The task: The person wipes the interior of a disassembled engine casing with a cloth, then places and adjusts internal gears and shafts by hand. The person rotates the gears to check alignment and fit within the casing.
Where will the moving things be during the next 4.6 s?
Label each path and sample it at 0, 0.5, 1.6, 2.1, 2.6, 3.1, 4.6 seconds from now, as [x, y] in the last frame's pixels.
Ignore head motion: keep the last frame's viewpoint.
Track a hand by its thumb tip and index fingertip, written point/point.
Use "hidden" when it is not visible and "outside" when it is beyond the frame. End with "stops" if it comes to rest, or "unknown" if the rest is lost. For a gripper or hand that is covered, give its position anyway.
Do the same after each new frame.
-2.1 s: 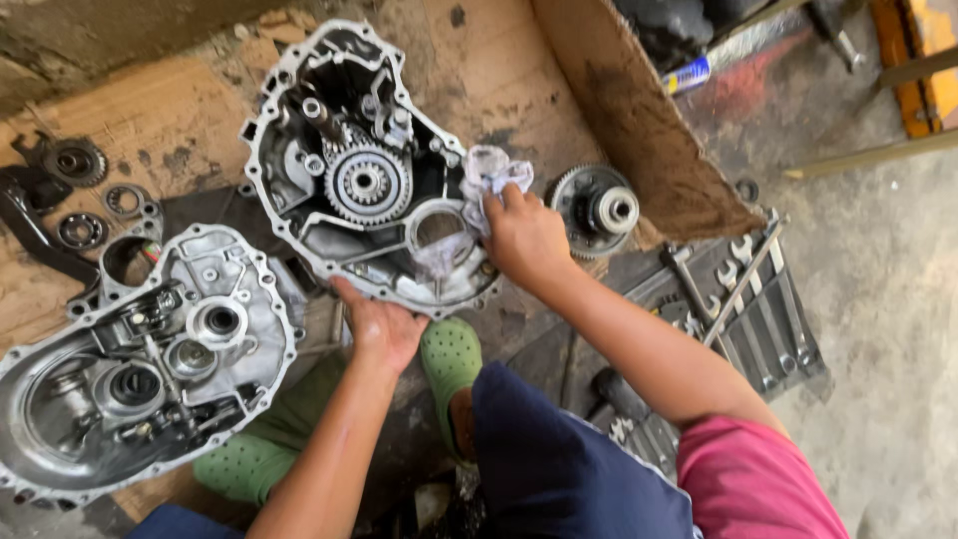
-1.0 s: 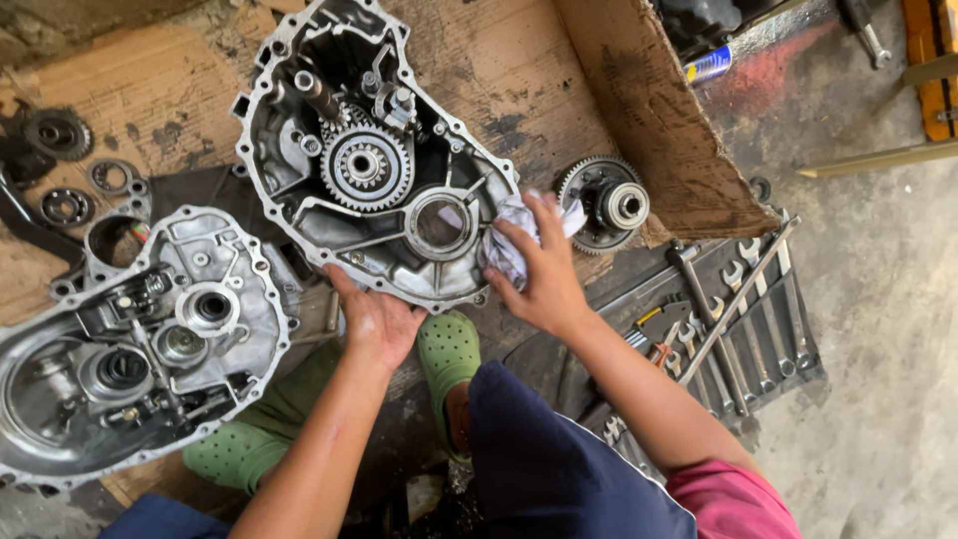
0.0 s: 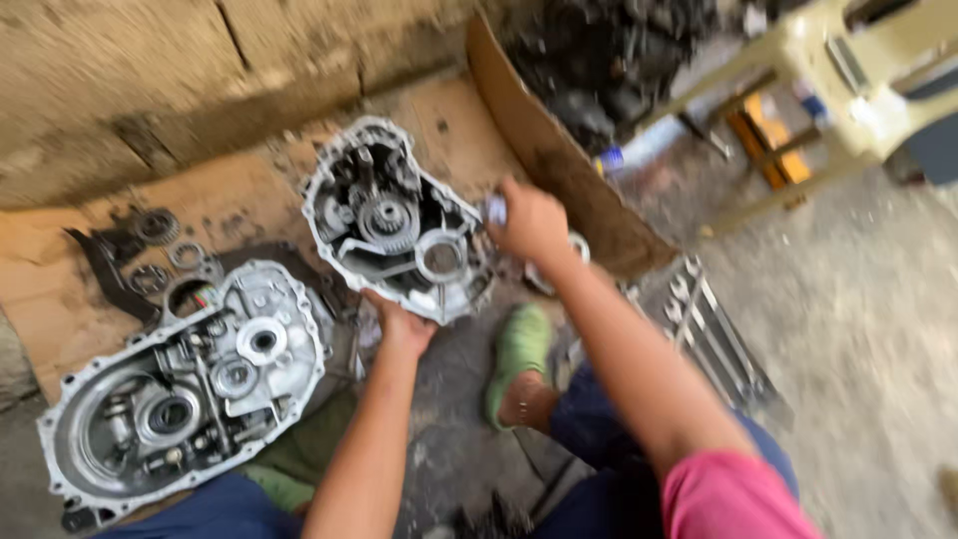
aluminium gearbox casing half with gears and shafts: [397, 222] [392, 227] [388, 256] stops
pale lavender cloth rag: [495, 213] [480, 273] [449, 355] [455, 310] [421, 310] [408, 311] [441, 306]
left hand: [355, 281]/[410, 256] [351, 287]/[403, 271] [331, 294]/[360, 306] [330, 301]/[344, 313] [334, 309]/[346, 324] stops
right hand: [490, 218]/[498, 193] [457, 293]/[473, 288] [444, 319]/[448, 313] [454, 309]/[476, 285] [401, 319]/[403, 301] [411, 326]/[391, 314] [412, 321]/[413, 314]

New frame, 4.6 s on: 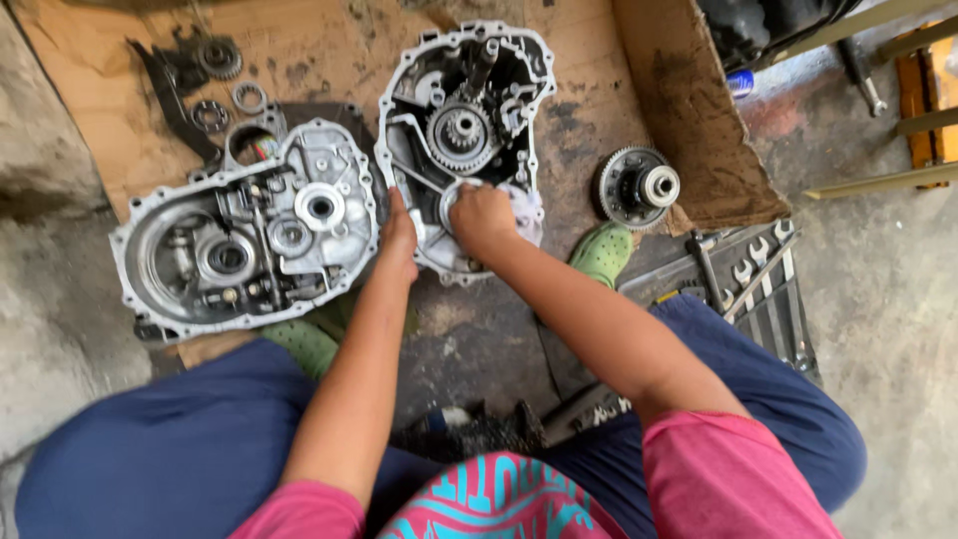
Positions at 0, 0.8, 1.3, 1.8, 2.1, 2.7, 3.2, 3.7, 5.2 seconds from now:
aluminium gearbox casing half with gears and shafts: [461, 150] [454, 150] [437, 148] [443, 146] [450, 147] stops
pale lavender cloth rag: [509, 213] [553, 263] [512, 303] stops
left hand: [391, 184]/[402, 212] [385, 185]/[393, 208] [368, 181]/[372, 204] [376, 184]/[373, 193] [380, 182]/[382, 199] [379, 184]/[382, 205] [380, 180]/[385, 199] [392, 186]/[405, 202] [389, 194]/[400, 215]
right hand: [467, 220]/[469, 214] [546, 267]/[556, 257] [498, 265]/[499, 262] [471, 204]/[457, 196] [468, 196]/[449, 189] [467, 201]/[450, 193] [456, 231]/[457, 226] [485, 241]/[478, 231] [554, 237]/[556, 238]

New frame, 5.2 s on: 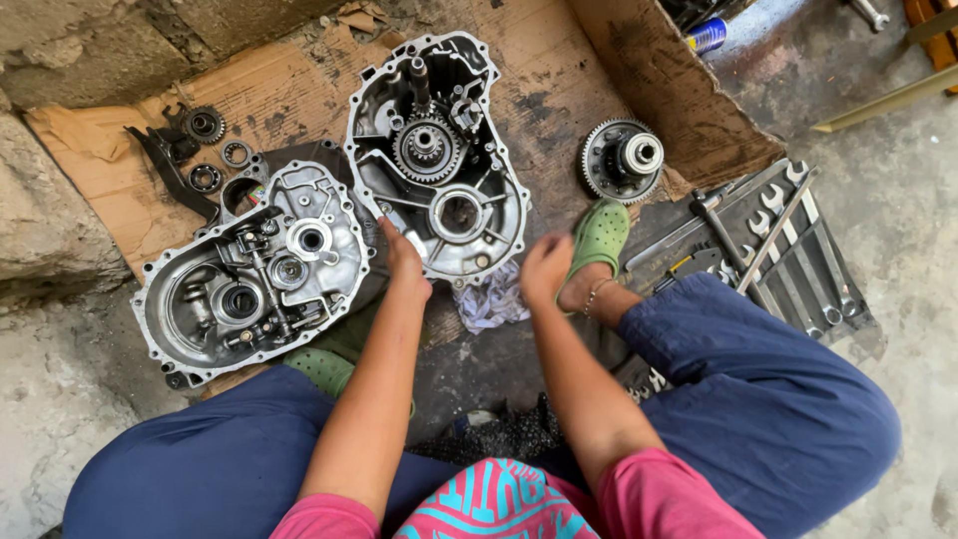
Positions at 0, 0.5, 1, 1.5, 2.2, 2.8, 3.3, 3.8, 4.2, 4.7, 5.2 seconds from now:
pale lavender cloth rag: [491, 299] [514, 283] [531, 264] [456, 211] [439, 219] [453, 213] [516, 190] [553, 187] [620, 157] [599, 178] [674, 218]
left hand: [378, 215]/[397, 233] [381, 218]/[398, 233] [397, 219]/[422, 230] [401, 221]/[426, 234] [399, 224]/[417, 233] [386, 228]/[413, 251] [370, 228]/[392, 249] [371, 225]/[377, 232] [371, 212]/[405, 214] [506, 177]/[511, 173] [399, 142]/[392, 138]
right hand: [546, 224]/[549, 226] [522, 250]/[526, 243] [586, 214]/[583, 221] [512, 228]/[503, 207] [475, 243]/[473, 230] [451, 223]/[460, 219] [467, 222]/[470, 217] [567, 171]/[574, 192] [660, 114]/[624, 117] [606, 117]/[592, 97] [704, 62]/[660, 51]

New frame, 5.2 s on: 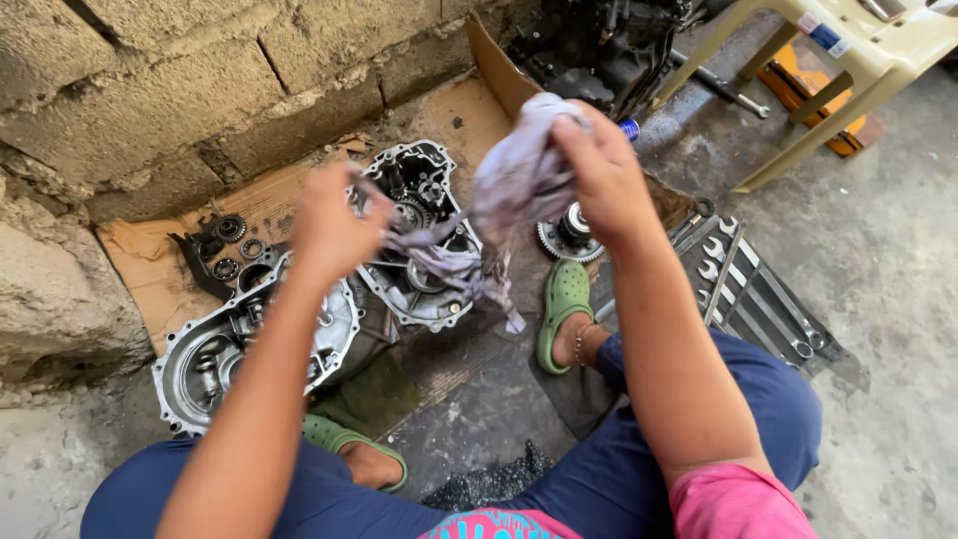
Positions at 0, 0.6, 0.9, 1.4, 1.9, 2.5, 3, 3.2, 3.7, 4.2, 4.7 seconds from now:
pale lavender cloth rag: [516, 180] [476, 306] [480, 326] [477, 336] [440, 329] [405, 345] [471, 338] [480, 313] [495, 316] [464, 307] [435, 300]
left hand: [379, 212]/[373, 211] [484, 331]/[469, 312] [465, 327]/[463, 326] [445, 300]/[448, 308] [423, 297]/[437, 298] [392, 287]/[400, 300] [454, 295]/[451, 297] [462, 309]/[468, 294] [486, 308]/[476, 280] [461, 290]/[444, 267] [420, 285]/[424, 270]
right hand: [557, 118]/[533, 117] [507, 296]/[488, 303] [492, 305]/[475, 305] [518, 320]/[499, 324] [461, 296]/[440, 309] [447, 357]/[456, 343] [470, 339]/[464, 330] [506, 270]/[490, 275] [530, 250]/[514, 263] [472, 298]/[453, 299] [479, 310]/[477, 325]

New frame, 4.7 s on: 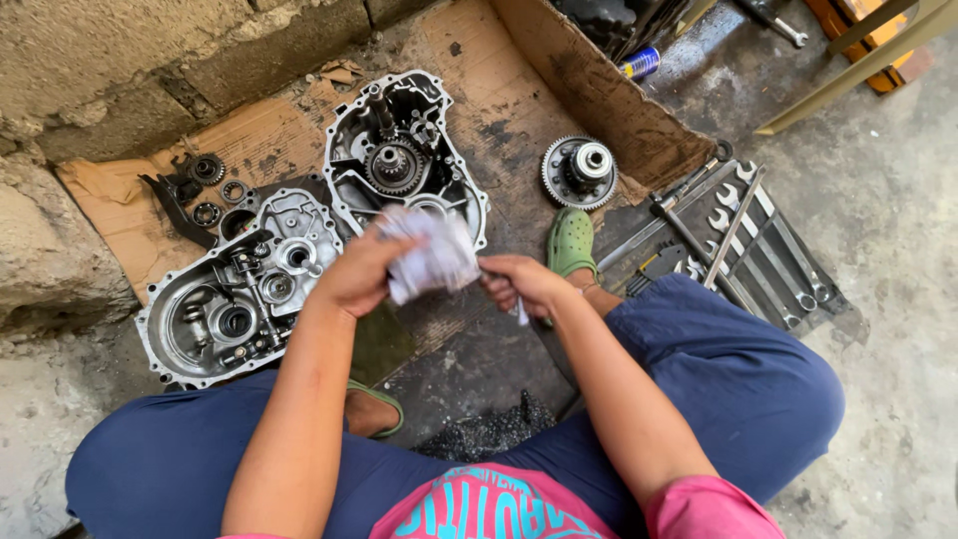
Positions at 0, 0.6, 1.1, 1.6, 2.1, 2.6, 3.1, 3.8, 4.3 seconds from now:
pale lavender cloth rag: [430, 252] [468, 266] [473, 246] [424, 233] [406, 219] [459, 254] [431, 252] [458, 197] [419, 199]
left hand: [413, 237]/[417, 219] [453, 269]/[450, 251] [459, 285]/[451, 273] [377, 256]/[409, 258] [379, 257]/[412, 261] [379, 253]/[404, 260] [378, 250]/[421, 242] [376, 247]/[409, 248] [372, 244]/[404, 248]
right hand: [476, 262]/[474, 278] [490, 243]/[467, 244] [468, 241]/[480, 227] [426, 246]/[424, 230] [418, 233]/[410, 209] [455, 256]/[445, 236] [438, 264]/[428, 242] [464, 208]/[465, 189] [417, 208]/[426, 190]

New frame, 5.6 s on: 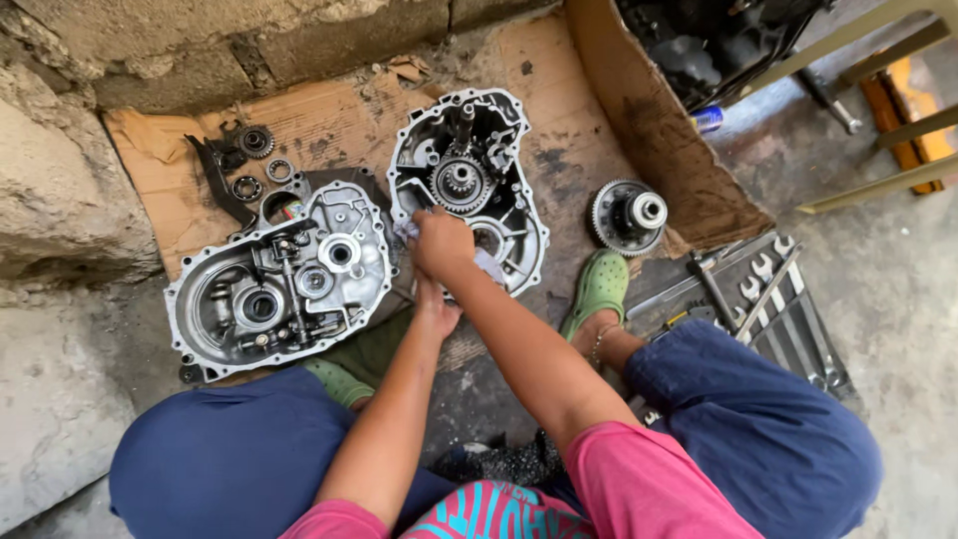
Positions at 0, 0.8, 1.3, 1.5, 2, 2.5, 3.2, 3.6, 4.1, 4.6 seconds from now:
pale lavender cloth rag: [412, 232] [425, 254] [485, 218] [498, 244] [451, 252] [461, 274] [475, 302] [442, 279] hidden hidden
right hand: [412, 240]/[417, 222] [430, 253]/[430, 234] [489, 234]/[492, 213] [502, 257]/[508, 238] [449, 273]/[455, 252] [492, 287]/[492, 273] [475, 298]/[483, 283] [418, 249]/[436, 246] [457, 276]/[461, 265] [432, 277]/[441, 266]

